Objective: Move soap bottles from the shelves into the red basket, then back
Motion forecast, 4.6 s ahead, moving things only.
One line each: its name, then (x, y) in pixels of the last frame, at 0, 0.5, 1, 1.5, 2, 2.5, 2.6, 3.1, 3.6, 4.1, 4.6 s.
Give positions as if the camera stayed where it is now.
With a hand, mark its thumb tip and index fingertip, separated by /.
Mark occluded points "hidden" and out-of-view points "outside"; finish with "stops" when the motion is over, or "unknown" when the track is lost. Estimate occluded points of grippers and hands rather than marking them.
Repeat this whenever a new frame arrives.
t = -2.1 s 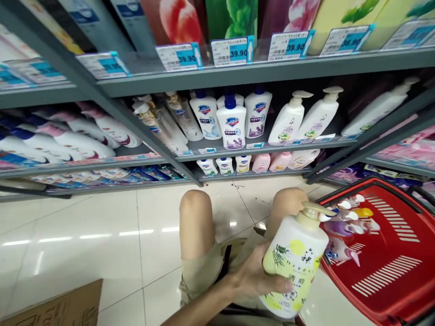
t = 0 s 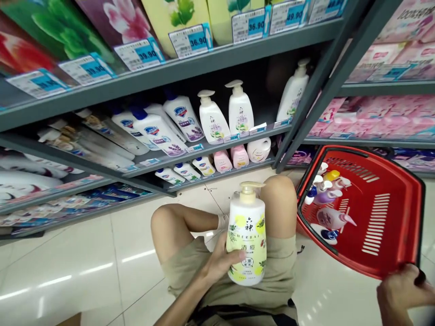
yellow-green herbal pump bottle: (247, 238) (244, 171) (241, 149) (260, 136) (270, 109) outside outside outside outside outside outside
red shopping basket: (378, 238) (405, 201) stops
left hand: (245, 254)/(250, 235) (236, 182)/(243, 173) (239, 149)/(245, 145) (260, 139)/(258, 131) (276, 114)/(272, 105) outside unknown

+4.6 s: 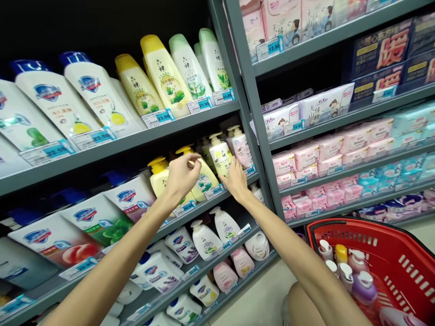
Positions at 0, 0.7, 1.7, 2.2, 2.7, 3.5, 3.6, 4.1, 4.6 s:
clear Safeguard pump bottle: hidden hidden (323, 253) (323, 253) (323, 253) (323, 253) (323, 253) (316, 245) (229, 296)
left hand: (200, 162)/(203, 158) (225, 183)/(225, 182) (218, 308)/(213, 312) (217, 304)/(211, 314) (216, 299)/(210, 311) (216, 295)/(208, 307) (215, 295)/(208, 308) (235, 285)/(234, 275) outside/(239, 294)
right hand: (221, 175)/(232, 156) (237, 175)/(237, 174) outside (359, 302)/(363, 296) (351, 314)/(344, 295) (329, 269)/(331, 266) (333, 265)/(336, 264) (312, 228)/(318, 221) (189, 248)/(216, 250)

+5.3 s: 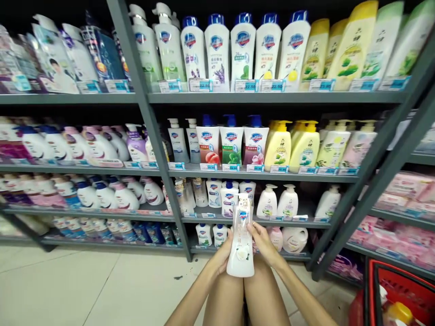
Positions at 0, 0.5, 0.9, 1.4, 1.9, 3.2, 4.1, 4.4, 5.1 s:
clear Safeguard pump bottle: (242, 237) (235, 226) (237, 227) (239, 228) (240, 229) (238, 234) (231, 237) (214, 234) (189, 205)
left hand: (230, 227)/(252, 235) (229, 215)/(242, 220) (229, 213)/(244, 222) (232, 216)/(247, 224) (234, 216)/(248, 223) (231, 221)/(244, 230) (227, 223)/(238, 234) (211, 226)/(217, 235) (188, 214)/(187, 208)
right hand: (246, 225)/(240, 225) (239, 217)/(235, 216) (242, 216)/(236, 217) (244, 218)/(238, 217) (245, 220)/(239, 216) (244, 226)/(240, 223) (237, 232)/(235, 230) (216, 234)/(217, 227) (189, 209)/(193, 201)

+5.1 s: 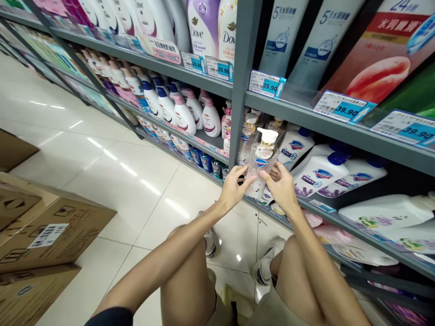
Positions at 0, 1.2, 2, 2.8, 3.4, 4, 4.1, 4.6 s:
clear Safeguard pump bottle: (260, 164) (268, 148) stops
left hand: (257, 178)/(254, 166) (259, 175)/(258, 150) (261, 180)/(260, 159) (253, 177)/(256, 158) (251, 174)/(253, 161) (240, 168)/(243, 162) stops
right hand: (261, 173)/(265, 160) (267, 158)/(275, 147) (263, 165)/(269, 156) (259, 167)/(267, 160) (263, 171)/(265, 169) (251, 171)/(251, 165) stops

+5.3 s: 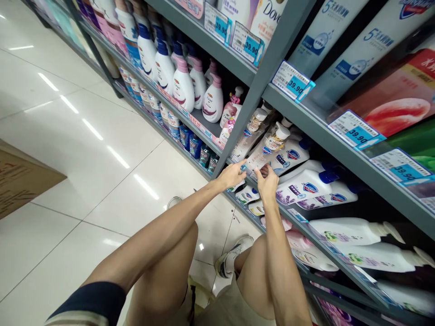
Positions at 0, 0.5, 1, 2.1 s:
left hand: (245, 173)/(247, 160) (244, 174)/(246, 159) (243, 176)/(245, 161) (236, 165)/(239, 156)

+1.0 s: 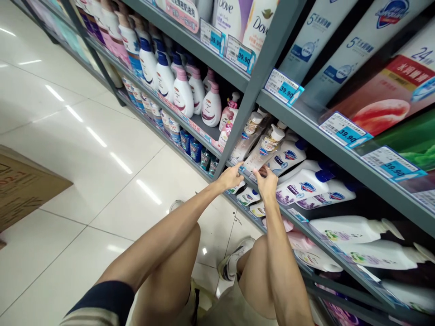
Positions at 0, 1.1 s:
left hand: (242, 177)/(244, 162) (235, 167)/(237, 158)

